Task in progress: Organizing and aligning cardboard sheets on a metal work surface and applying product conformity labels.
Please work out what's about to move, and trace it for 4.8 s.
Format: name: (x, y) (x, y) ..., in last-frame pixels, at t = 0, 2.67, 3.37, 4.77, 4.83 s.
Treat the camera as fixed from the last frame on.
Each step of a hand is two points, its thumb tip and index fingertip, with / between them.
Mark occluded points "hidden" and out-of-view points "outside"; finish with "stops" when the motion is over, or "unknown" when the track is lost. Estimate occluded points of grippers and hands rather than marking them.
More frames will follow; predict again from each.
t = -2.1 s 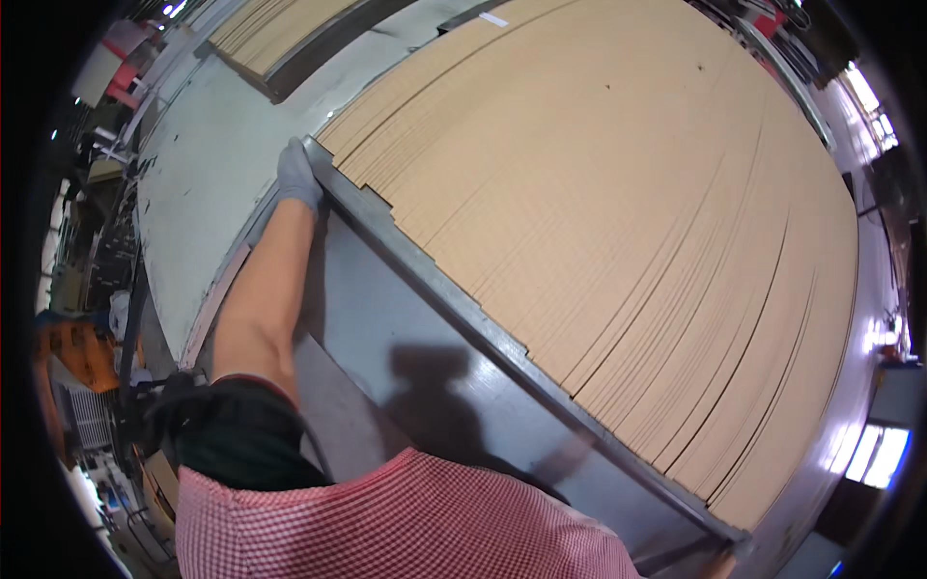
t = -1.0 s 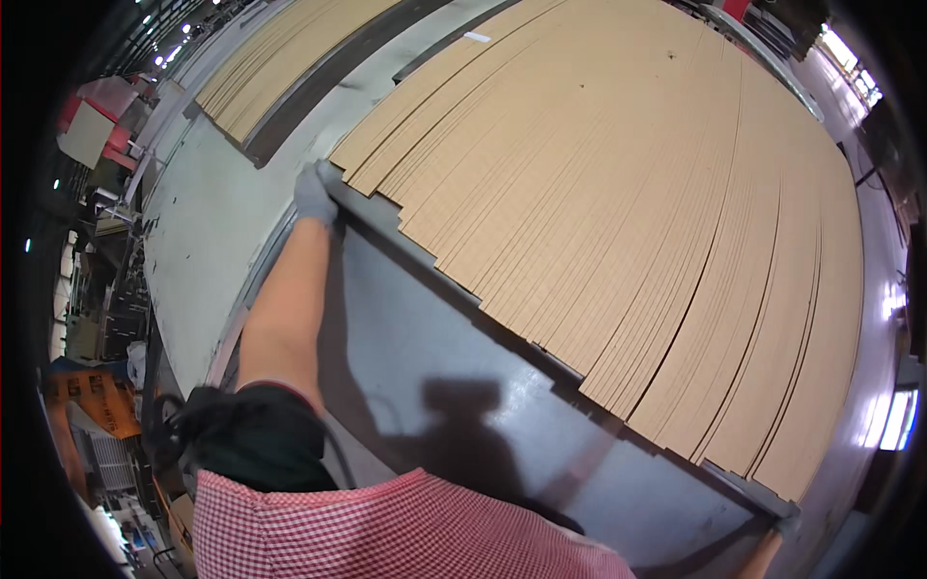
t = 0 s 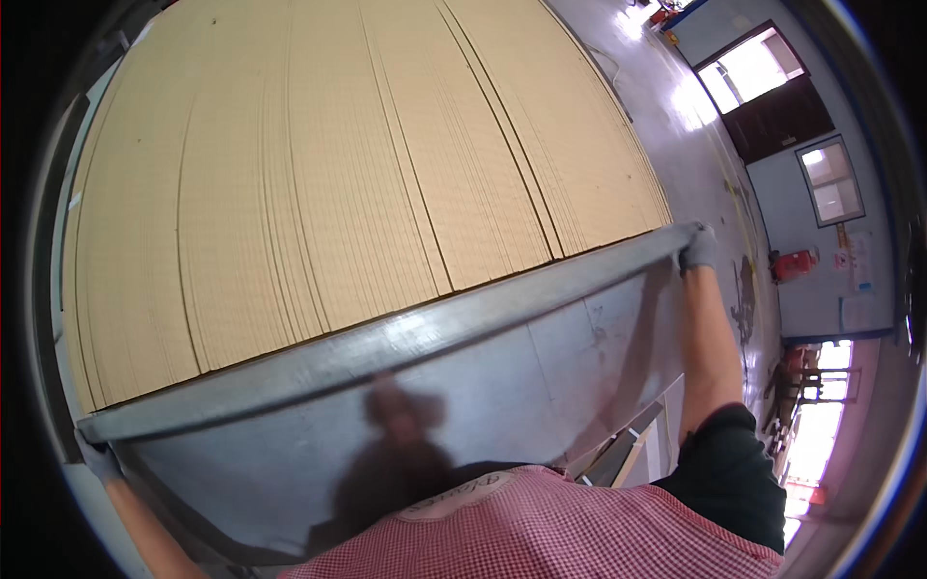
long metal bar: (413, 333) (380, 297) (380, 297) (438, 450) (411, 445)
stack of cardboard sheets: (348, 166) (388, 186) (359, 200) (336, 249) (336, 249)
left hand: (93, 435)/(78, 428) (80, 376)/(86, 369) (76, 368)/(76, 361) (212, 568)/(199, 533) (213, 558)/(203, 524)
right hand: (701, 222)/(691, 222) (652, 190)/(644, 199) (693, 220)/(689, 227) (718, 322)/(709, 313) (719, 311)/(710, 302)

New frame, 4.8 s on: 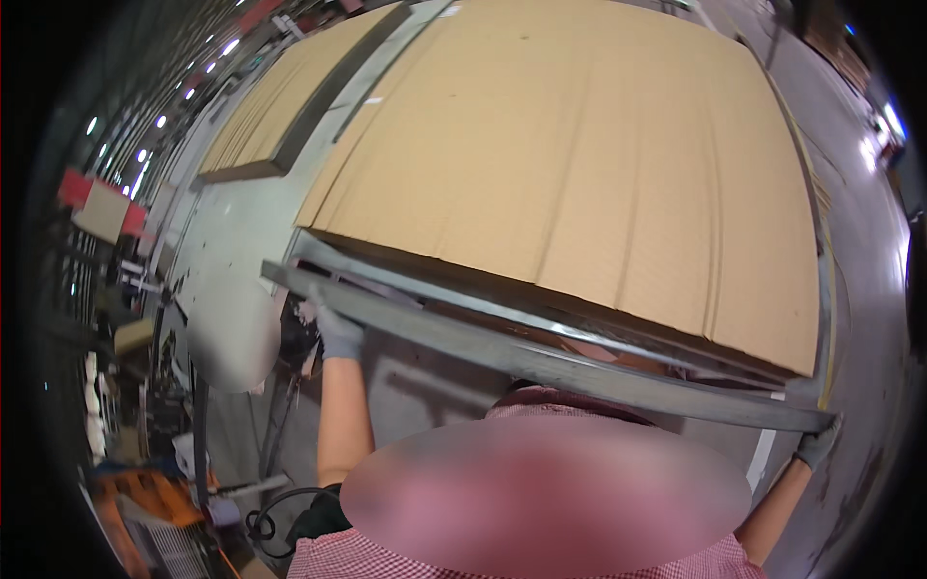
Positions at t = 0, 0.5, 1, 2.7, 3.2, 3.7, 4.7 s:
long metal bar: (529, 360) (507, 329) (488, 330) (509, 268) (509, 269) (571, 277) (566, 338)
stack of cardboard sheets: (565, 159) (536, 174) (518, 156) (547, 129) (547, 123) (596, 153) (612, 146)
left hand: (309, 282)/(326, 272) (274, 240)/(272, 241) (281, 239)/(292, 235) (305, 194)/(311, 193) (298, 198)/(308, 196) (301, 215)/(289, 197) (283, 245)/(296, 241)
right hand: (838, 417)/(833, 406) (838, 395)/(830, 388) (841, 391)/(834, 385) (836, 332)/(832, 332) (841, 332)/(832, 326) (849, 344)/(842, 343) (831, 292)/(826, 290)

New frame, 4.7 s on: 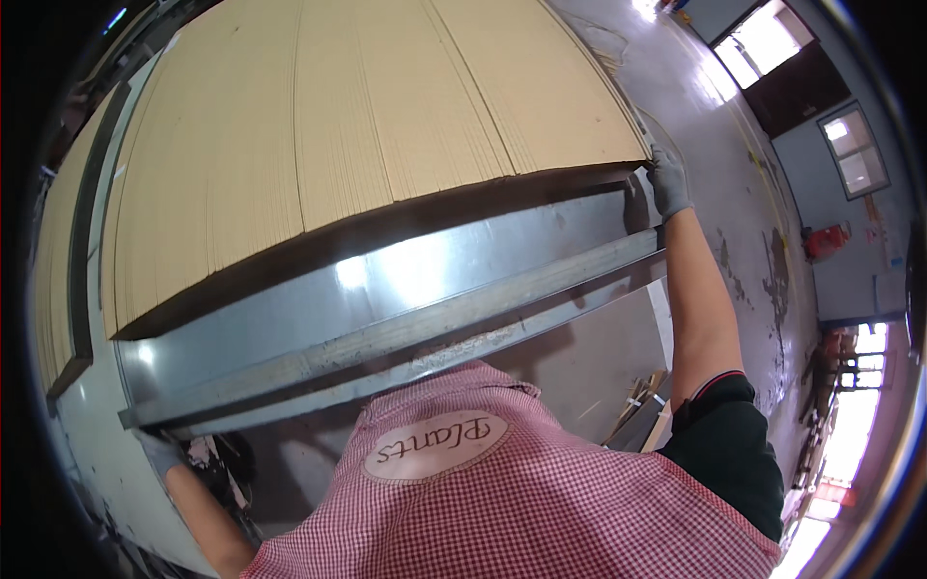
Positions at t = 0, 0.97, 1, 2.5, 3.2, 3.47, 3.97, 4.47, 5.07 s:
long metal bar: (406, 330) (381, 315) (381, 315) (546, 342) hidden hidden hidden hidden hidden
stack of cardboard sheets: (355, 116) (313, 121) stops
stack of conformity labels: hidden hidden hidden hidden outside outside outside outside (499, 5)
left hand: (132, 424)/(138, 409) (298, 436)/(267, 434) (310, 442)/(281, 439) (557, 346)/(548, 336) (558, 353)/(541, 354) (615, 294)/(604, 297) (568, 35)/(557, 24) outside (509, 12)/(506, 16)
right hand: (656, 148)/(648, 147) (435, 221)/(396, 177) (437, 216)/(399, 172) (625, 359)/(622, 346) (701, 266)/(702, 269) (687, 181)/(686, 185) (669, 126)/(670, 130) (553, 17)/(553, 22) outside

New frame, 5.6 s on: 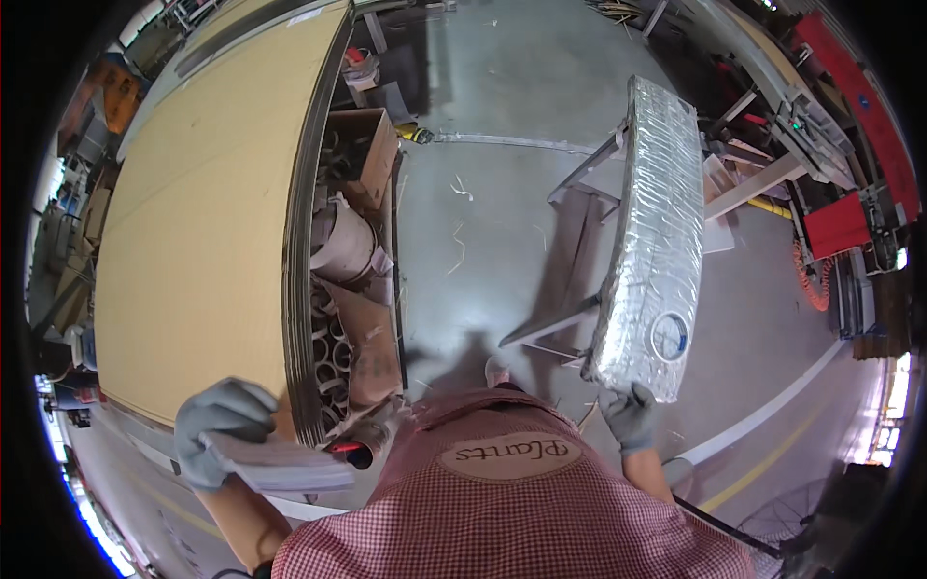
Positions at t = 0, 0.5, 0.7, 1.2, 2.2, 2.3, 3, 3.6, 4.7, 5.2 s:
stack of conformity labels: (282, 463) (459, 130) (446, 57) (388, 2) (340, 11) (341, 9) (360, 18) outside outside outside
left hand: (233, 459)/(259, 434) (435, 169)/(453, 156) (432, 95)/(452, 82) outside (336, 29)/(339, 33) (341, 25)/(343, 29) (367, 29)/(373, 34) outside/(368, 4) (303, 21)/(293, 32) (330, 8)/(320, 11)
right hand: (641, 391)/(630, 379) (672, 332)/(682, 332) (677, 227)/(682, 235) (395, 6)/(383, 18) (331, 16)/(317, 18) (332, 11)/(319, 13) outside outside outside/(357, 3) (355, 14)/(349, 19)

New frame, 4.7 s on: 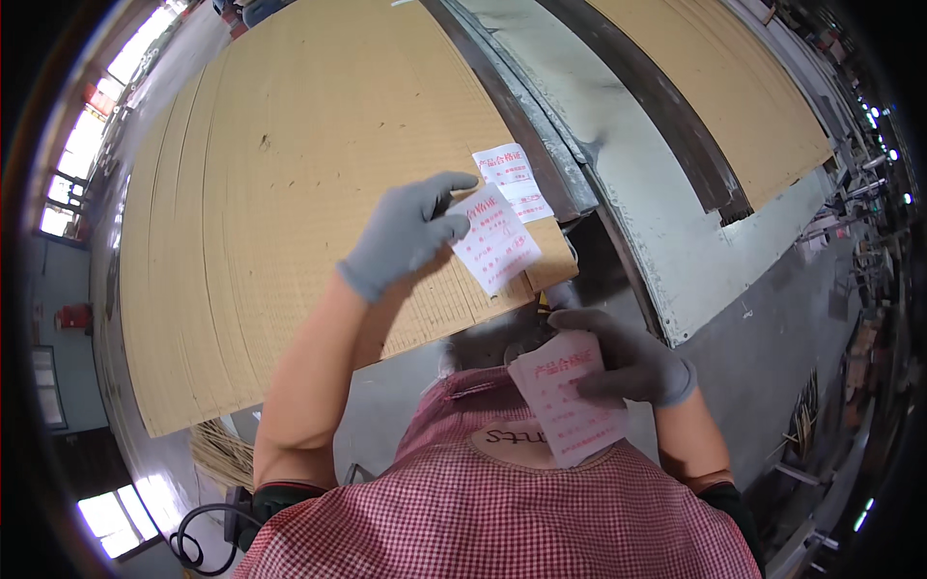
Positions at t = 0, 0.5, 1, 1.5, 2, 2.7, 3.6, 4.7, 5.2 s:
stack of conformity labels: (569, 397) (560, 401) (534, 390) (533, 393) (490, 409) (430, 400) (388, 429) (308, 447) (270, 462)
white label with red print: (494, 239) (478, 231) (478, 231) (481, 211) stops
white label with red print: hidden (501, 378) (437, 269) (420, 232) stops
white label with red print: hidden hidden hidden hidden hidden hidden (320, 422) (265, 320) (265, 320)
left hand: (477, 223)/(470, 195) (484, 315)/(493, 271) (439, 259)/(446, 215) (462, 235)/(470, 203) (356, 264)/(357, 224) (310, 273)/(302, 233) (325, 396)/(325, 361) (218, 307)/(216, 282) (210, 334)/(215, 311)
right hand: (576, 380)/(559, 333) (520, 346)/(518, 326) (534, 386)/(522, 333) (523, 347)/(520, 338) (485, 390)/(469, 347) (411, 368)/(412, 356) (364, 410)/(371, 398) (291, 418)/(293, 408) (264, 447)/(264, 427)

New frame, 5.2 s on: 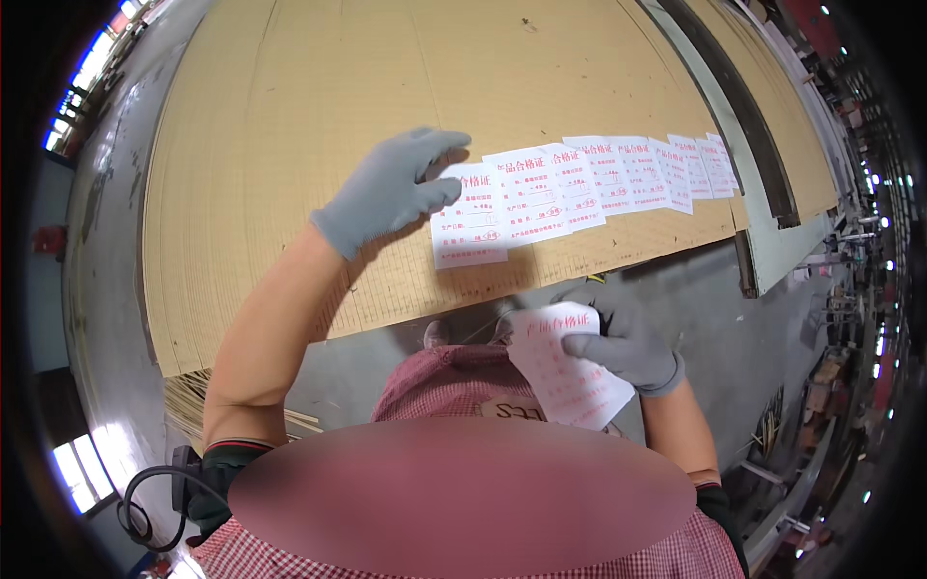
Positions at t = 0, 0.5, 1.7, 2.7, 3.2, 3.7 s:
stack of conformity labels: (571, 365) (536, 366) (469, 402) (307, 413) (274, 423) (257, 424)
white label with red print: hidden (421, 230) (403, 221) stops
white label with red print: hidden hidden hidden hidden (201, 310) (175, 282)
left hand: (460, 183)/(461, 158) (402, 211)/(414, 183) (280, 241)/(282, 203) (238, 261)/(249, 225) (201, 299)/(207, 262) (190, 335)/(192, 297)
right hand: (572, 341)/(555, 318) (548, 367)/(515, 303) (463, 392)/(458, 355) (311, 418)/(301, 345) (275, 426)/(269, 361) (242, 401)/(247, 353)

